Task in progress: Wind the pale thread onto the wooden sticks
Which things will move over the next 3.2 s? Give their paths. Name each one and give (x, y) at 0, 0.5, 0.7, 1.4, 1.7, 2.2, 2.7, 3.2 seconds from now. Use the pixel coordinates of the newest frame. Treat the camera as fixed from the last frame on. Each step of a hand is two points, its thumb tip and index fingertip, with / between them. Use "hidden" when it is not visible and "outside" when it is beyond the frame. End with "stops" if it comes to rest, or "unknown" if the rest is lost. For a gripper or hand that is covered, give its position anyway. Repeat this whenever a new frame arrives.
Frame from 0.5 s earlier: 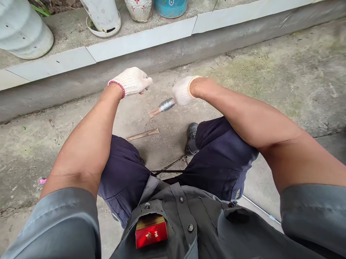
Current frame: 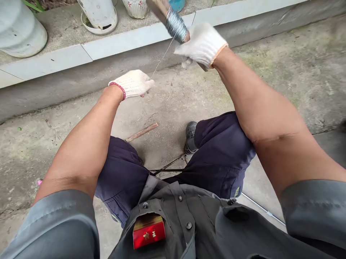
wooden stick with silvery thread coil: hidden (172, 107) (172, 86) (176, 76) (174, 101) (184, 37) (179, 54) (176, 66)
thin pale thread: (162, 58) (156, 90) hidden hidden hidden (167, 59) (158, 95) (167, 82)
left hand: (153, 85)/(148, 94) (149, 77)/(145, 89) (154, 76)/(146, 88) (152, 90)/(147, 97) (154, 78)/(146, 91) (159, 94)/(151, 101) (151, 86)/(144, 94) (171, 97)/(159, 105)

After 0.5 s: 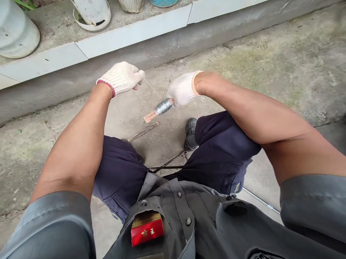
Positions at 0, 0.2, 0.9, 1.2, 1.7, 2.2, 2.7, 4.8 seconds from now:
wooden stick with silvery thread coil: (169, 104) (169, 82) (171, 71) (171, 98) (177, 30) (174, 48) (172, 62) hidden
thin pale thread: (152, 87) hidden hidden hidden (161, 54) (154, 92) (162, 78) hidden
left hand: (144, 74)/(140, 86) (148, 73)/(141, 85) (148, 87)/(143, 95) (148, 75)/(142, 89) (155, 91)/(147, 99) (147, 83)/(141, 92) (167, 93)/(155, 102) (153, 82)/(146, 92)
right hand: (177, 101)/(181, 97) (178, 85)/(181, 82) (174, 90)/(177, 84) (176, 98)/(182, 97) (181, 54)/(184, 53) unknown

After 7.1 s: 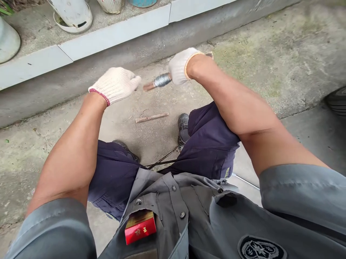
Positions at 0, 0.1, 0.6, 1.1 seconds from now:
wooden stick with silvery thread coil: (169, 77) (166, 66) (151, 48) hidden
left hand: (140, 79)/(134, 91) (143, 82)/(138, 94) (141, 89)/(135, 99) (133, 85)/(127, 94)
right hand: (174, 80)/(178, 75) (174, 73)/(177, 68) (156, 72)/(157, 73) unknown

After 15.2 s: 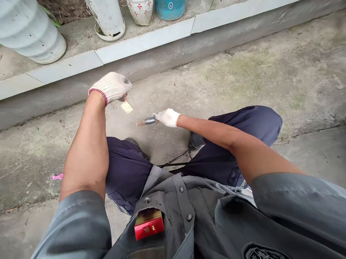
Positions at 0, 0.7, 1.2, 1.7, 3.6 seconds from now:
wooden stick with silvery thread coil: (154, 119) (157, 113) (152, 105) (144, 93) (142, 104)
bare flat wooden stick: (125, 104) (140, 117) (139, 112) (139, 108) hidden
left hand: (129, 91)/(125, 98) (149, 100)/(144, 105) unknown
right hand: (161, 120)/(158, 118) (153, 119)/(157, 120) unknown

